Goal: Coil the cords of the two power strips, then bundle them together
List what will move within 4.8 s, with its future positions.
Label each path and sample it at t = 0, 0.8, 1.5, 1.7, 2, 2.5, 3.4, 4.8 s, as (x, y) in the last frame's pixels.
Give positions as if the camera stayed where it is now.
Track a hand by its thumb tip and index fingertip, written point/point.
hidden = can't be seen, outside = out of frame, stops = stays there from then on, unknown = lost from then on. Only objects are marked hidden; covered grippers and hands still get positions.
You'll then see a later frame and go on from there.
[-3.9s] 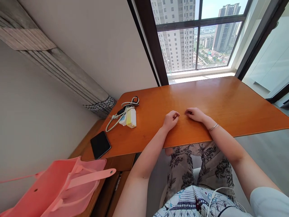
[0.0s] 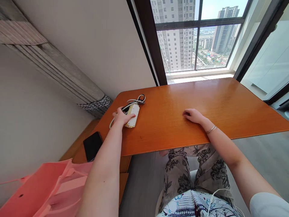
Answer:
yellowed power strip with black cord: (132, 116) (174, 115) (171, 115) (172, 115) (162, 119) (164, 119) (161, 119) (161, 118)
white power strip with white cord: (126, 110) (172, 108) (168, 109) (168, 109) (162, 107) (164, 111) stops
left hand: (136, 116)/(124, 108) (174, 117)/(175, 103) (169, 118)/(168, 106) (171, 112)/(168, 104) (181, 109)/(180, 102) (183, 114)/(186, 109) (178, 107)/(177, 107) (181, 113)/(181, 109)
right hand: (185, 116)/(183, 116) (200, 97)/(194, 102) (190, 100)/(189, 103) (188, 102)/(189, 104) (186, 107)/(191, 105) (189, 107)/(190, 104) (187, 110)/(187, 104) (198, 102)/(197, 96)

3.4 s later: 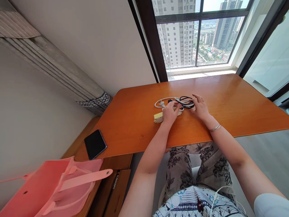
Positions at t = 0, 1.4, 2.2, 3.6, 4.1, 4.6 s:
left hand: (179, 104)/(179, 104) (182, 110)/(182, 107) (177, 109)/(178, 105) (179, 108)/(179, 112) (179, 109)/(180, 109) (179, 111)/(181, 109)
right hand: (189, 107)/(188, 101) (200, 100)/(199, 93) (193, 108)/(189, 101) (198, 101)/(202, 93) (198, 98)/(197, 98) (198, 97)/(201, 92)

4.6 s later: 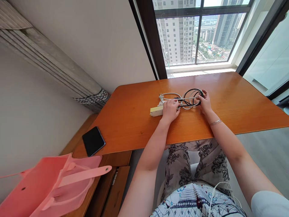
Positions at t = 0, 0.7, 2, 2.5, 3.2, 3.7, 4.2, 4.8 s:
yellowed power strip with black cord: (159, 111) (160, 110) (152, 110) stops
white power strip with white cord: (162, 103) (164, 103) (159, 102) (159, 101) (164, 96) (167, 100) stops
left hand: (178, 109)/(180, 107) (182, 109)/(186, 105) (173, 100)/(174, 101) (172, 98)/(174, 99) (170, 96)/(170, 97) (162, 103)/(164, 100) (167, 110)/(170, 104) (169, 105)/(169, 101)
right hand: (198, 95)/(200, 90) (196, 94)/(196, 93) (198, 92)/(197, 95) (193, 98)/(194, 94) (205, 95)/(210, 91) (210, 88)/(207, 92) (220, 91)/(213, 94) (217, 88)/(211, 96)

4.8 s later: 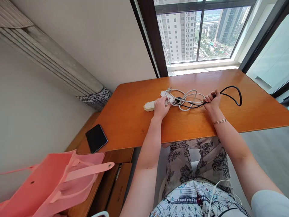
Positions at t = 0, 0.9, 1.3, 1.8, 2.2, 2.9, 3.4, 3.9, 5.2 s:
yellowed power strip with black cord: (153, 105) (156, 105) (163, 100) (165, 100) (165, 100) (204, 96) (269, 93) (259, 84) (174, 99)
white power strip with white cord: (168, 96) (170, 97) (175, 98) (177, 99) (177, 99) (174, 97) (174, 95) (172, 92) (172, 92)
left hand: (170, 103)/(170, 99) (170, 101)/(172, 102) (172, 102)/(173, 102) (174, 102)/(175, 105) (175, 100)/(175, 105) (164, 97)/(165, 101) (161, 97)/(162, 99) (162, 99)/(153, 95) (177, 103)/(170, 94)
right hand: (218, 86)/(213, 94) (240, 90)/(228, 96) (244, 87)/(233, 93) (189, 108)/(187, 107) (188, 103)/(186, 102) (232, 77)/(224, 84) (244, 74)/(238, 78) (232, 68)/(226, 80) (204, 95)/(204, 100)

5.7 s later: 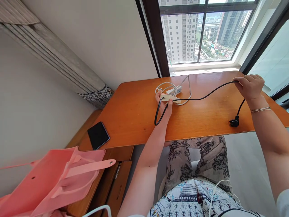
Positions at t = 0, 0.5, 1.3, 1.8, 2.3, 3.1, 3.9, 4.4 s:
yellowed power strip with black cord: (170, 98) (171, 100) (136, 102) (162, 101) (169, 102) (174, 110) (178, 106) (179, 109)
left hand: (170, 99)/(162, 91) (176, 100)/(166, 96) (136, 96)/(130, 99) (168, 99)/(161, 98) (177, 101)/(169, 97) (187, 112)/(188, 108) (186, 109)/(180, 101) (198, 109)/(199, 110)

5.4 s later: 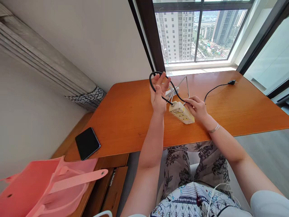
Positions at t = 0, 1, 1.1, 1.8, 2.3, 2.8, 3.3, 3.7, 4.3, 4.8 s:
yellowed power strip with black cord: (182, 113) (187, 125) (187, 126) (182, 130) (183, 130) (183, 122) (178, 108) (177, 108) (183, 118) (181, 132)
left hand: (157, 84)/(162, 74) (168, 87)/(183, 99) (176, 88)/(182, 102) (179, 89)/(183, 103) (181, 91)/(184, 101) (168, 87)/(170, 97) (152, 84)/(159, 90) (153, 84)/(159, 92) (165, 86)/(170, 95) (174, 90)/(183, 104)
right hand: (187, 103)/(182, 100) (178, 96)/(171, 94) (179, 96)/(172, 91) (185, 94)/(185, 98) (184, 92)/(186, 98) (190, 92)/(190, 93) (191, 94)/(189, 92) (184, 105)/(185, 106) (175, 106)/(173, 108) (174, 106)/(173, 96)

